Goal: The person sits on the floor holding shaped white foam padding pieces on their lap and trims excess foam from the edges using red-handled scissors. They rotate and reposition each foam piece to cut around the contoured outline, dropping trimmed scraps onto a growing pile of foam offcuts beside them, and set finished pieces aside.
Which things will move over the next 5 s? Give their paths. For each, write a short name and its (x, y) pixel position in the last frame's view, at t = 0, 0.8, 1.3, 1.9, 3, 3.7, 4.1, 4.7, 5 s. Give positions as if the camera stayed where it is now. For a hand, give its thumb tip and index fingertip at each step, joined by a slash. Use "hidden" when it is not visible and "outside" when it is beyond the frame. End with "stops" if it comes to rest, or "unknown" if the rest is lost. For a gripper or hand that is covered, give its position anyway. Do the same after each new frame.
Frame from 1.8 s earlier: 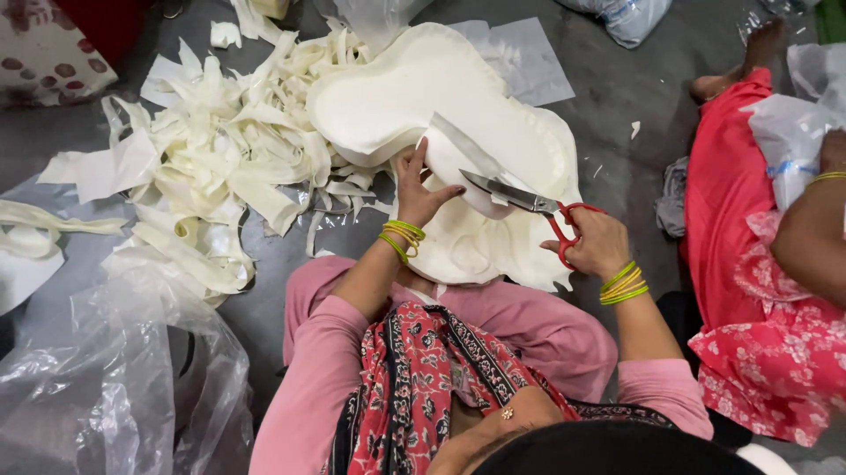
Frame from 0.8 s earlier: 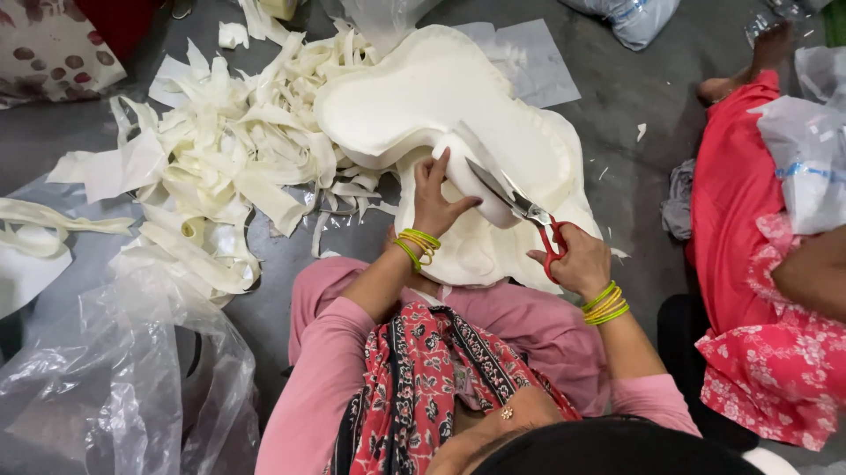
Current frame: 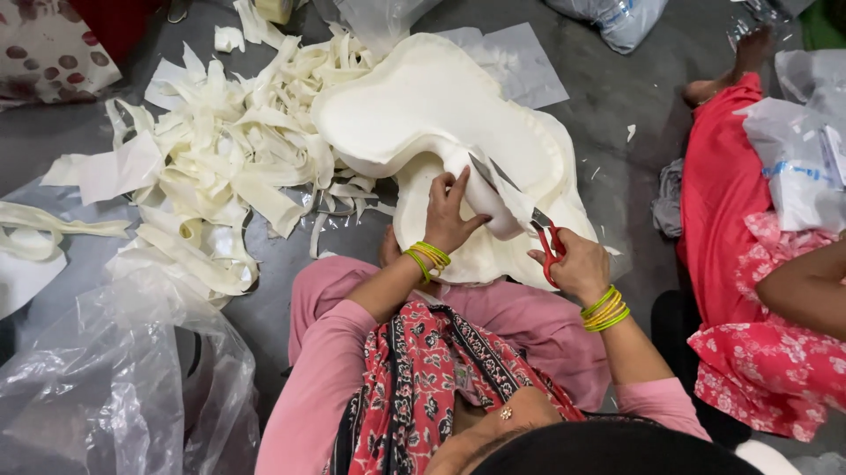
red-handled scissors: (535, 219) (552, 234) (562, 226) (557, 231) (533, 226) (533, 224) (568, 214) (562, 207) (557, 198)
white notched foam seat cushion: (439, 112) (436, 121) (440, 124) (446, 126) (449, 125) (447, 124) (441, 118) (464, 115) (467, 111)
left hand: (488, 218)/(466, 167) (494, 237)/(486, 191) (494, 236)/(486, 190) (485, 215)/(452, 169) (483, 217)/(452, 170) (483, 218)/(453, 172) (472, 191)/(430, 153) (470, 169)/(432, 133) (470, 169)/(434, 131)
right hand: (528, 255)/(557, 244) (545, 268)/(573, 257) (552, 257)/(563, 259) (546, 266)/(565, 268) (532, 256)/(561, 252) (528, 253)/(557, 250) (545, 251)/(570, 248) (556, 242)/(587, 223) (552, 230)/(579, 212)

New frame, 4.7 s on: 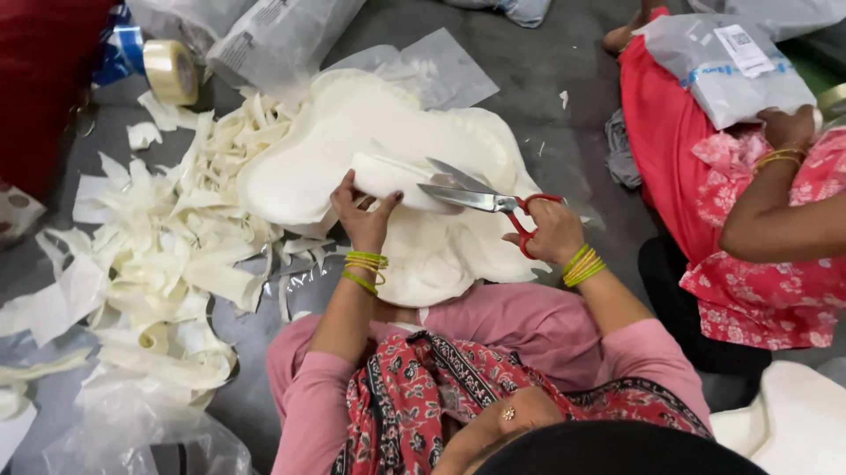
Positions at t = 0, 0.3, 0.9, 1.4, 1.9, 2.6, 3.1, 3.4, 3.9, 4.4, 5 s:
red-handled scissors: (500, 203) (493, 195) (489, 195) (564, 188) (515, 212) (533, 217) (542, 220) (540, 211) (550, 211) (540, 196) (538, 210)
white notched foam seat cushion: (377, 145) (379, 140) (378, 139) (381, 146) (371, 162) (384, 165) (384, 161) (387, 155) (386, 128) (363, 149) (230, 41)
left hand: (400, 194)/(352, 171) (400, 195)/(354, 168) (399, 195)/(354, 170) (398, 200)/(349, 169) (420, 214)/(405, 190) (389, 193)/(366, 201) (387, 168)/(382, 172) (390, 166)/(395, 182) (400, 170)/(404, 164) (355, 168)/(368, 161) (320, 140)/(323, 130)
right hand: (505, 239)/(528, 212) (498, 227)/(519, 203) (496, 224)/(519, 205) (536, 220)/(537, 230) (505, 223)/(506, 239) (518, 229)/(520, 249) (522, 228)/(522, 244) (521, 220)/(520, 239) (528, 214)/(524, 230) (520, 209)/(520, 213) (541, 237)/(522, 239)

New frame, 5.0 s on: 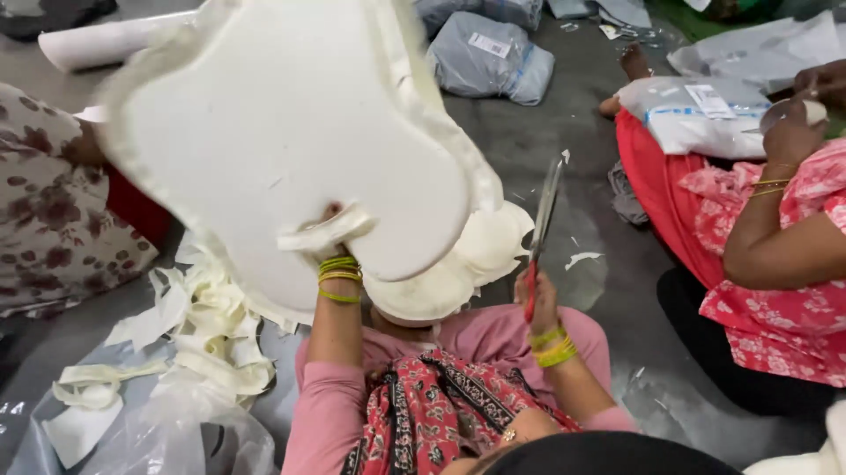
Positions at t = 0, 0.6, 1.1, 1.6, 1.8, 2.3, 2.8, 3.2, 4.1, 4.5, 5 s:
red-handled scissors: (537, 248) (497, 261) (497, 270) (504, 273) (503, 277) (512, 282) (517, 291) (503, 287) (502, 298) (502, 301) (512, 285)
white notched foam seat cushion: (284, 139) (267, 119) (272, 126) (279, 122) (280, 122) (283, 125) (295, 134) (292, 134) (313, 159) (311, 161) (283, 162)
left hand: (346, 201)/(349, 195) (353, 232)/(356, 224) (352, 234)/(357, 211) (356, 245)/(361, 223) (353, 243)/(361, 220) (345, 253)/(353, 238) (341, 258)/(342, 248) (337, 265)/(340, 254) (346, 282)/(348, 274) (345, 285)/(347, 277) (349, 279)/(350, 267)
right hand: (543, 273)/(526, 276) (470, 300)/(487, 284) (470, 306)/(487, 296) (473, 311)/(495, 283) (477, 313)/(498, 282) (495, 320)/(516, 291) (505, 330)/(521, 306) (503, 323)/(508, 300) (496, 329)/(505, 302) (493, 334)/(505, 307) (497, 322)/(507, 305)

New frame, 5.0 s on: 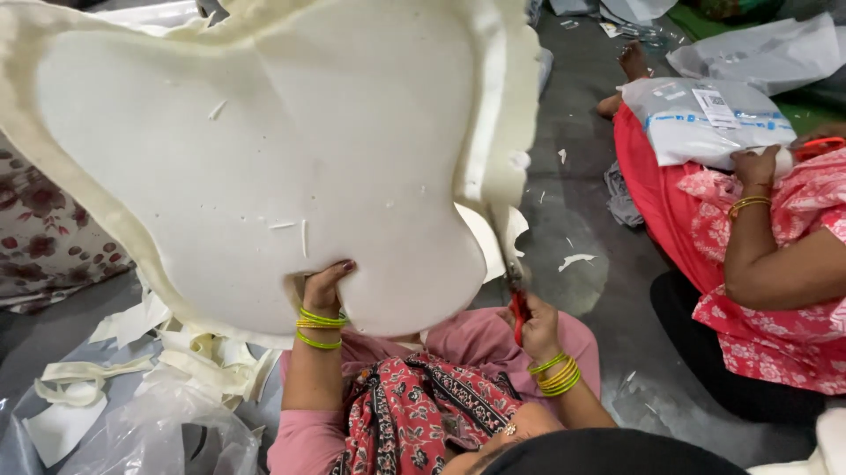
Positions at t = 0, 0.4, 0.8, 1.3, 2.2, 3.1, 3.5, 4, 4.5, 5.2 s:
red-handled scissors: (513, 274) (541, 280) (493, 288) (501, 271) (517, 268) (476, 258) (475, 251) (476, 249) (538, 259) (526, 277)
white notched foam seat cushion: (284, 152) (259, 153) (312, 162) (315, 130) (308, 140) (308, 143) (304, 145) (287, 151) (270, 143) (301, 129)
left hand: (350, 270)/(351, 258) (348, 230)/(357, 221) (353, 212)/(370, 191) (365, 214)/(377, 192) (352, 210)/(370, 179) (357, 203)/(369, 171) (354, 207)/(369, 174) (341, 211)/(353, 178) (313, 234)/(326, 224) (323, 232)/(330, 229)
right hand: (499, 311)/(508, 295) (549, 301)/(539, 315) (474, 326)/(481, 317) (471, 311)/(491, 297) (489, 298)/(493, 297) (436, 293)/(457, 282) (431, 284)/(459, 275) (447, 279)/(460, 282) (521, 303)/(536, 292) (509, 315)/(512, 310)

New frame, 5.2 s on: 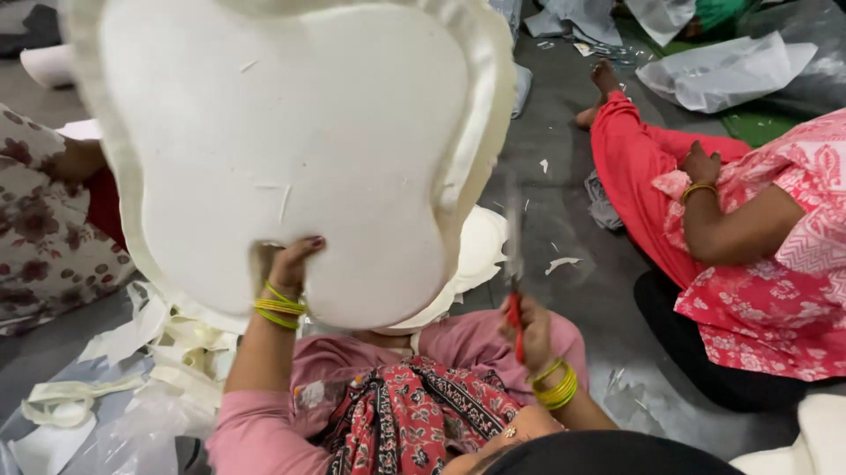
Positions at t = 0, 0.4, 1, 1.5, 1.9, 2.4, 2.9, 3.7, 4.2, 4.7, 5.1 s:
red-handled scissors: (514, 277) (478, 304) (480, 294) (491, 294) (493, 292) (496, 294) (597, 278) (568, 271) (575, 281) (575, 288) (570, 290)
white notched foam seat cushion: (291, 145) (271, 144) (285, 160) (315, 170) (323, 175) (331, 177) (339, 161) (285, 196) (291, 203) (283, 194) (296, 201)
left hand: (315, 244)/(322, 241) (319, 251)/(324, 242) (326, 270)/(331, 265) (335, 273)/(342, 260) (335, 278)/(344, 257) (339, 278)/(349, 257) (330, 260)/(339, 260) (304, 315)/(309, 312) (292, 325)/(309, 328) (298, 320)/(311, 323) (304, 319)/(312, 321)
right hand: (500, 316)/(503, 310) (480, 355)/(490, 336) (469, 340)/(481, 307) (482, 324)/(499, 312) (487, 321)/(510, 315) (497, 325)/(499, 318) (573, 306)/(578, 307) (562, 322)/(586, 281) (569, 330)/(588, 288) (574, 326)/(605, 316) (573, 336)/(587, 294)

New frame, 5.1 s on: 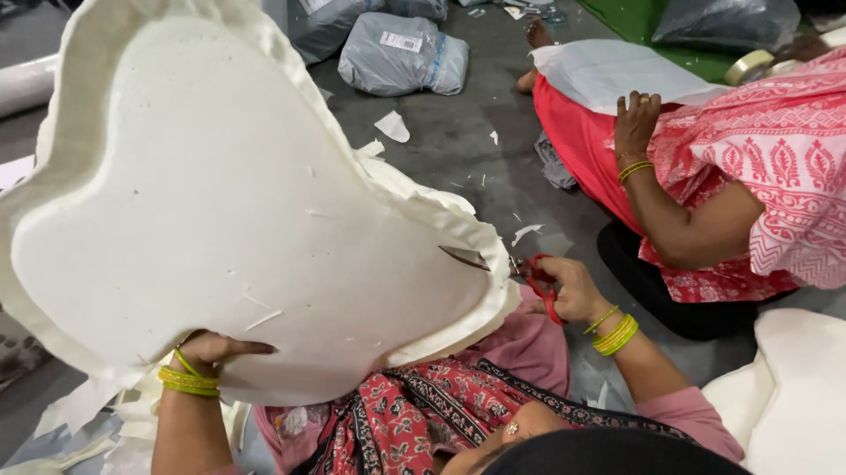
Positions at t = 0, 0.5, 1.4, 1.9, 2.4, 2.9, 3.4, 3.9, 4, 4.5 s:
red-handled scissors: (518, 268) (526, 271) (516, 258) (508, 255) (502, 254) (514, 234) (553, 274) (603, 268) (609, 262) (669, 263)
white notched foam seat cushion: (225, 224) (232, 224) (269, 225) (259, 233) (273, 230) (263, 220) (240, 194) (101, 270) (91, 266) (116, 267)
left hand: (258, 346)/(268, 346) (265, 351)/(271, 337) (289, 351)/(292, 333) (299, 355)/(297, 347) (297, 359)/(302, 340) (288, 348)/(297, 348) (274, 324)/(267, 296) (150, 298)/(123, 294) (145, 291)/(114, 286) (173, 272)/(146, 261)
right hand: (528, 312)/(535, 269) (534, 312)/(547, 279) (528, 298)/(532, 271) (516, 296)/(516, 265) (506, 295)/(517, 273) (515, 271)/(522, 268) (555, 307)/(544, 306) (606, 306)/(593, 305) (613, 303)/(601, 301) (644, 307)/(657, 310)

